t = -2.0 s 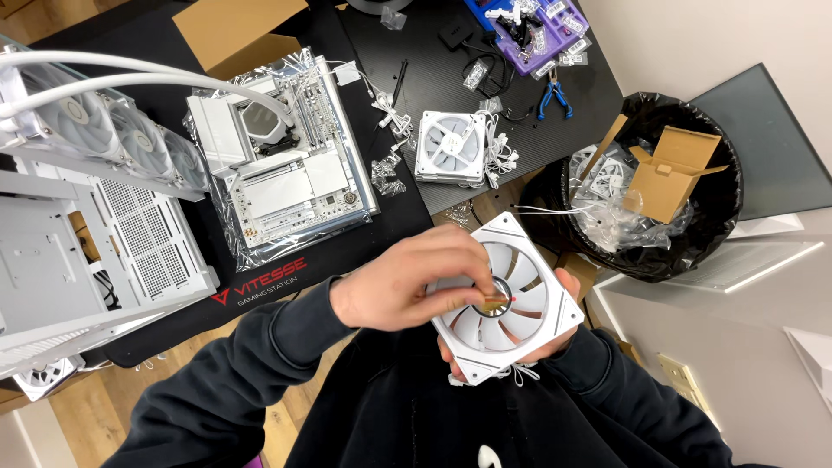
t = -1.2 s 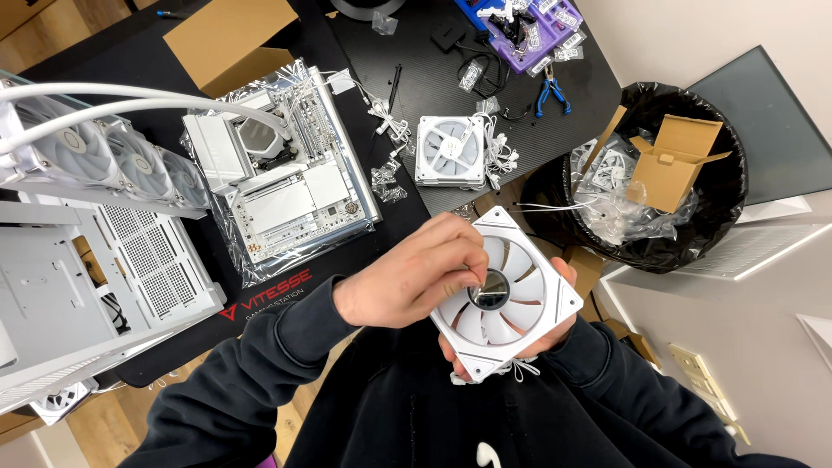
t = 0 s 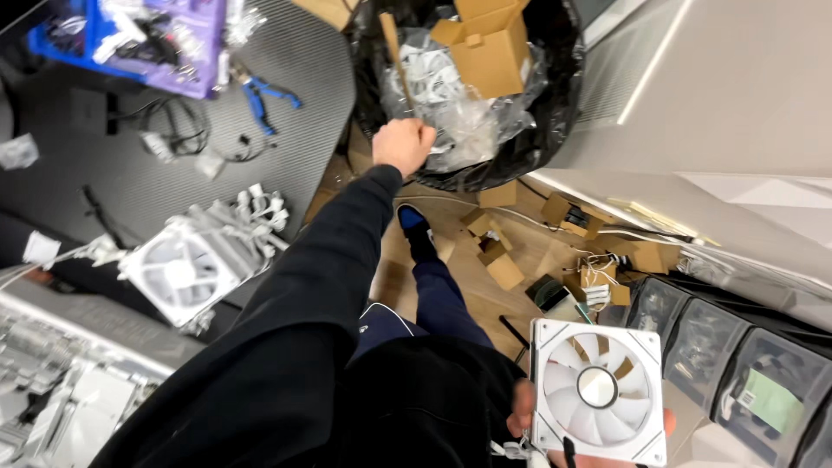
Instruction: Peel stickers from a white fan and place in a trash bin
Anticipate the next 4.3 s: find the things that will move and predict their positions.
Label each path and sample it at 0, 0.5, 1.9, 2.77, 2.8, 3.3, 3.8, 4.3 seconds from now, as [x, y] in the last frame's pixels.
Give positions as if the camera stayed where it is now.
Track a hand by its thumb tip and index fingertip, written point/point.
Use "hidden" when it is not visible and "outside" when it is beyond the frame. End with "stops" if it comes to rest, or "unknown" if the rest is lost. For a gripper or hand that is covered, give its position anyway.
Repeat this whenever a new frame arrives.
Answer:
white computer fan: [509, 424] [630, 393] outside outside outside outside outside outside
left hand: [424, 128]/[414, 147] [439, 102]/[437, 103] outside outside outside outside outside outside

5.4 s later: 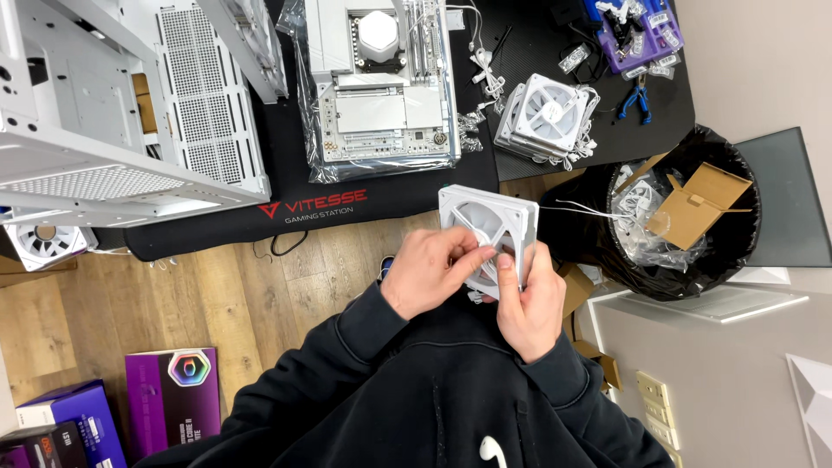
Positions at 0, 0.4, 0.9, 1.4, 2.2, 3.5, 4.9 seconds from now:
white computer fan: [487, 241] [490, 250] [560, 250] [653, 325] [690, 393] [583, 261] [476, 270]
round white sticker: [480, 242] [487, 252] [383, 219] [564, 249] [671, 200] hidden hidden
left hand: [490, 250]/[471, 260] [478, 250]/[473, 264] [385, 212]/[369, 226] [561, 245]/[570, 245] [669, 197]/[674, 201] [559, 269]/[572, 258] [480, 285]/[480, 261]
right hand: [510, 257]/[509, 264] [524, 254]/[517, 254] [593, 261]/[572, 256] [682, 345]/[659, 335] [715, 414]/[692, 400] [644, 261]/[647, 233] [549, 260]/[544, 258]

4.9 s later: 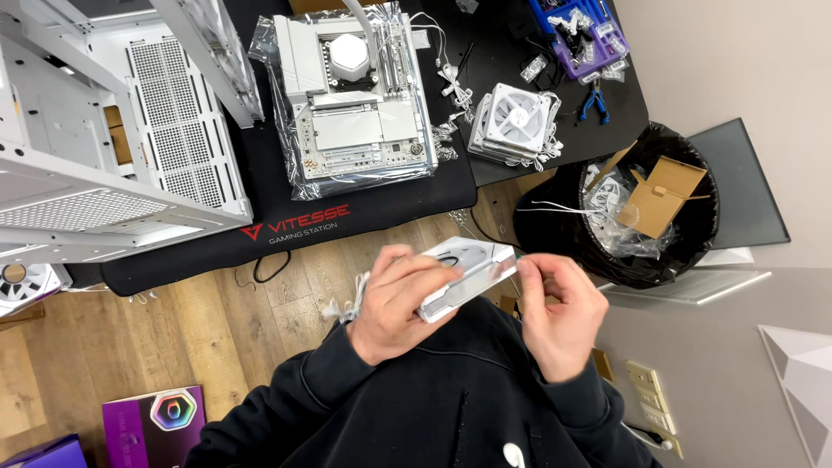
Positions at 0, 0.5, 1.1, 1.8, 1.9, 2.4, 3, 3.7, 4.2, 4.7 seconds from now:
white computer fan: [458, 277] [458, 272] [448, 259] [512, 237] [520, 235] [553, 246] [486, 242] [456, 285] [507, 345] [505, 346]
clear protective film strip: [473, 286] [484, 279] [575, 265] hidden hidden hidden hidden hidden hidden hidden
clear protective film strip: hidden hidden hidden hidden hidden hidden hidden [435, 283] [517, 349] [512, 345]
left hand: [463, 292]/[461, 268] [467, 288]/[467, 255] [441, 272]/[435, 240] [508, 247]/[505, 222] [515, 246]/[511, 222] [550, 251]/[543, 234] [461, 226]/[452, 221] [454, 302]/[416, 282] [524, 348]/[526, 332] [518, 354]/[520, 332]
right hand: [526, 262]/[521, 261] [535, 259]/[536, 262] [587, 257]/[573, 269] [645, 258]/[640, 260] [644, 254]/[638, 261] [629, 238]/[633, 243] [572, 244]/[563, 212] [538, 291]/[505, 238] [506, 364]/[503, 325] [512, 360]/[499, 324]

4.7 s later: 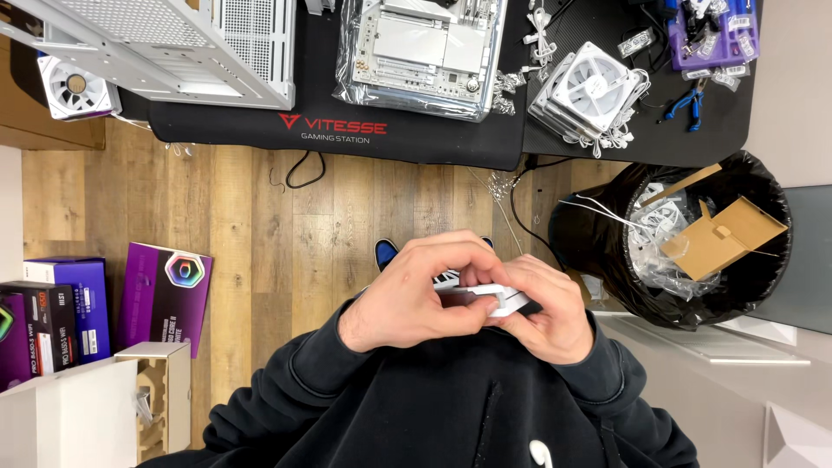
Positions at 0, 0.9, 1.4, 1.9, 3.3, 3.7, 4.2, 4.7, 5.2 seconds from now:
white computer fan: [484, 296] [494, 297] [476, 274] [359, 208] outside outside outside outside outside
left hand: [491, 305]/[502, 283] [495, 305]/[492, 302] [238, 222]/[237, 235] [242, 322]/[245, 323] outside outside outside outside outside
right hand: [487, 315]/[487, 278] [486, 311]/[487, 277] [498, 287]/[505, 259] [377, 181]/[377, 165] outside outside outside outside outside

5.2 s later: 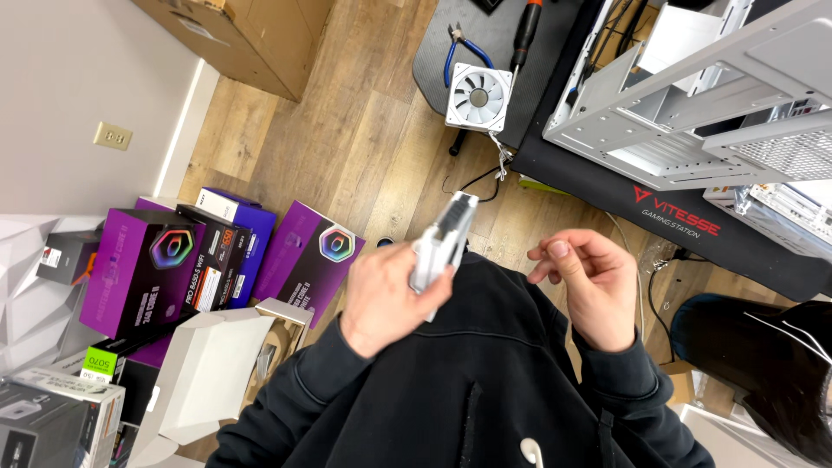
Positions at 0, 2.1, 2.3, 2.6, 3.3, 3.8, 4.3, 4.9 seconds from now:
white computer fan: [442, 244] [776, 398] outside outside outside outside outside outside
left hand: [450, 275]/[420, 273] [803, 436]/[749, 406] outside outside outside outside outside outside
right hand: [554, 241]/[542, 247] outside outside outside outside outside outside outside

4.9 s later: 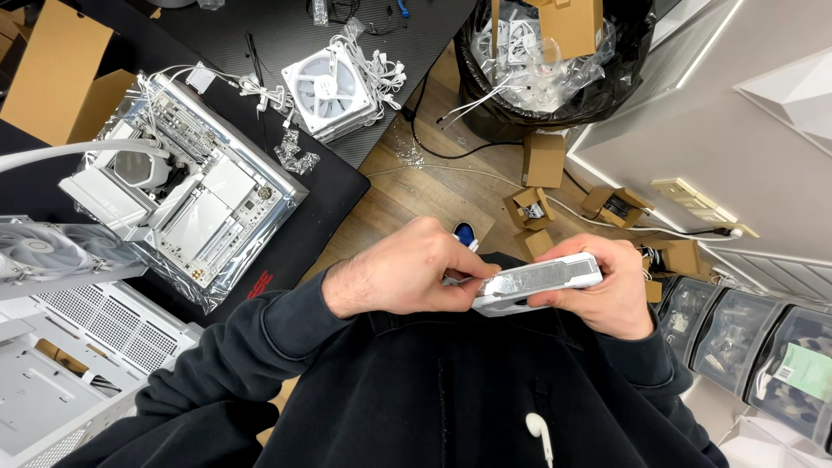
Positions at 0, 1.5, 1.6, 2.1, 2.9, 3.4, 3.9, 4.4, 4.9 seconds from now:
white computer fan: [537, 285] [569, 323] [557, 350] [553, 368] [571, 292] outside outside outside outside
left hand: [483, 291]/[501, 281] [452, 138]/[458, 145] [463, 152]/[466, 153] [517, 42]/[510, 46] [507, 314]/[502, 243] outside outside outside outside
right hand: [523, 302]/[540, 262] [571, 319]/[590, 299] [567, 346]/[584, 328] [562, 369]/[566, 361] [582, 261]/[575, 248] outside outside outside outside

